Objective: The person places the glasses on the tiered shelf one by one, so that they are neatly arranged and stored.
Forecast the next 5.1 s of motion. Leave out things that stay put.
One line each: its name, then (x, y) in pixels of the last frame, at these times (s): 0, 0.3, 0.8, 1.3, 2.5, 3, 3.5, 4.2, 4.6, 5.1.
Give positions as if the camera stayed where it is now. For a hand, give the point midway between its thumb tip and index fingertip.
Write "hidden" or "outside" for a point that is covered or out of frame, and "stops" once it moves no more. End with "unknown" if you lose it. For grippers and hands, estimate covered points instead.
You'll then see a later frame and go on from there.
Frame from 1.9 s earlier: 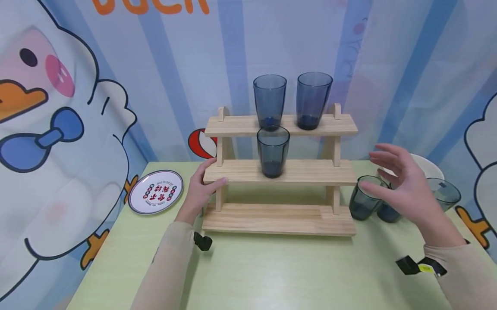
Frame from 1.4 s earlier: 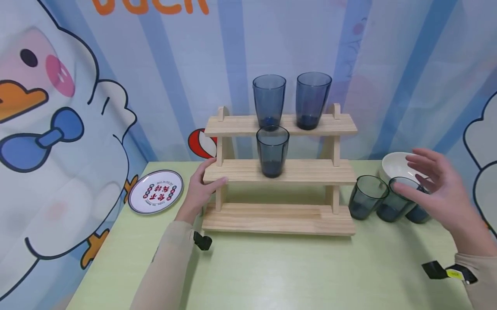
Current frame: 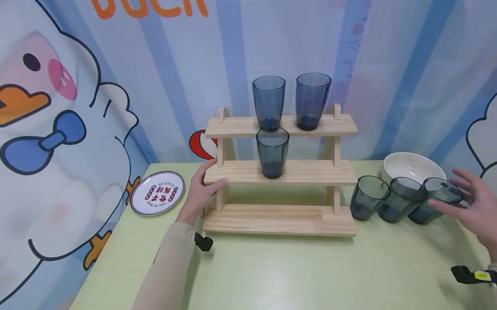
blue-gray drinking glass: (434, 201) (434, 201) (435, 202) (437, 206) hidden hidden (452, 180) (398, 167) (369, 162) (340, 154)
right hand: (427, 180) (423, 184) (421, 187) (424, 191) unknown

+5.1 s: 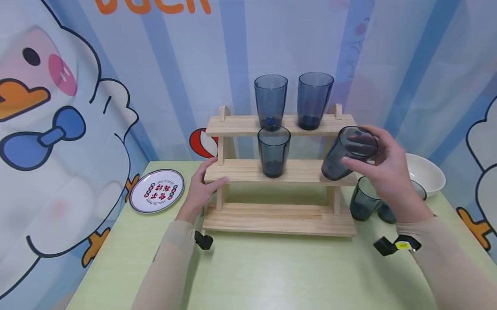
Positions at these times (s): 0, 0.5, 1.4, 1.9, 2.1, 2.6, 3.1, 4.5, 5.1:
blue-gray drinking glass: (349, 153) (331, 154) (317, 153) stops
right hand: (343, 144) (324, 143) (311, 140) (309, 139) (309, 139) (309, 140) (311, 140) (372, 148) (397, 165)

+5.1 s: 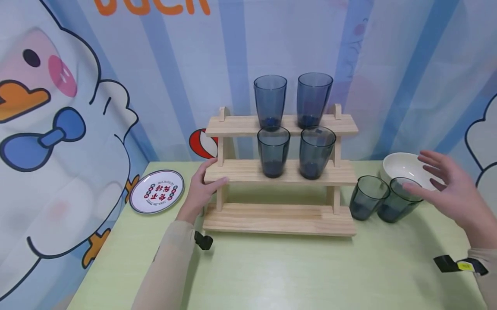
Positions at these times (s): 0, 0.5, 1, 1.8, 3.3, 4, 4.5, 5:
blue-gray drinking glass: (400, 200) (400, 200) (403, 200) (402, 199) (408, 203) (425, 204) (428, 202) (412, 202)
right hand: (397, 164) (392, 181) (391, 186) (388, 186) (397, 190) (414, 189) (417, 188) (402, 187)

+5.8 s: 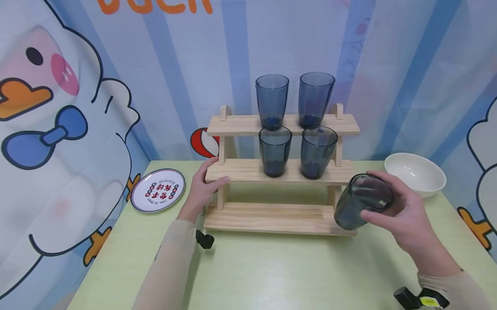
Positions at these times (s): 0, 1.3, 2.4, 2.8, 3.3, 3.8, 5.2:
blue-gray drinking glass: (363, 201) (287, 198) (277, 201) stops
right hand: (355, 189) (283, 188) (272, 190) (272, 189) (274, 189) (287, 190) (356, 188)

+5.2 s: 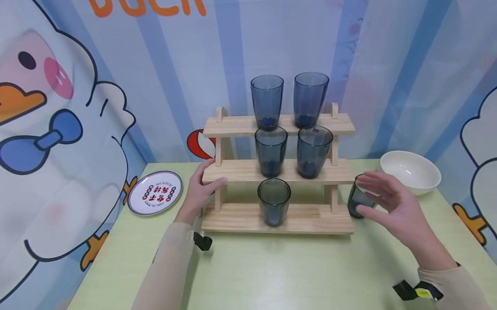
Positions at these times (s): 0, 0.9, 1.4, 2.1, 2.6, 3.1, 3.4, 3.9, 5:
blue-gray drinking glass: (361, 197) (361, 197) (361, 197) (366, 196) (375, 201) (381, 204) (373, 204) (349, 203) (323, 203)
right hand: (352, 187) (369, 180) (361, 181) (356, 182) (364, 187) (369, 191) (362, 193) (340, 193) (315, 191)

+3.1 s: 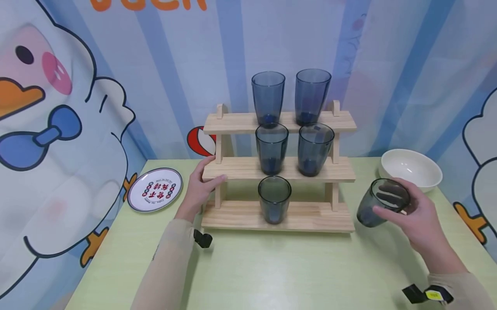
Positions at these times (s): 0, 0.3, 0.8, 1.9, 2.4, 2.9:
blue-gray drinking glass: (382, 202) (374, 203) (350, 201) (324, 201) (321, 201) hidden
right hand: (370, 189) (363, 191) (341, 192) (315, 190) (312, 189) unknown

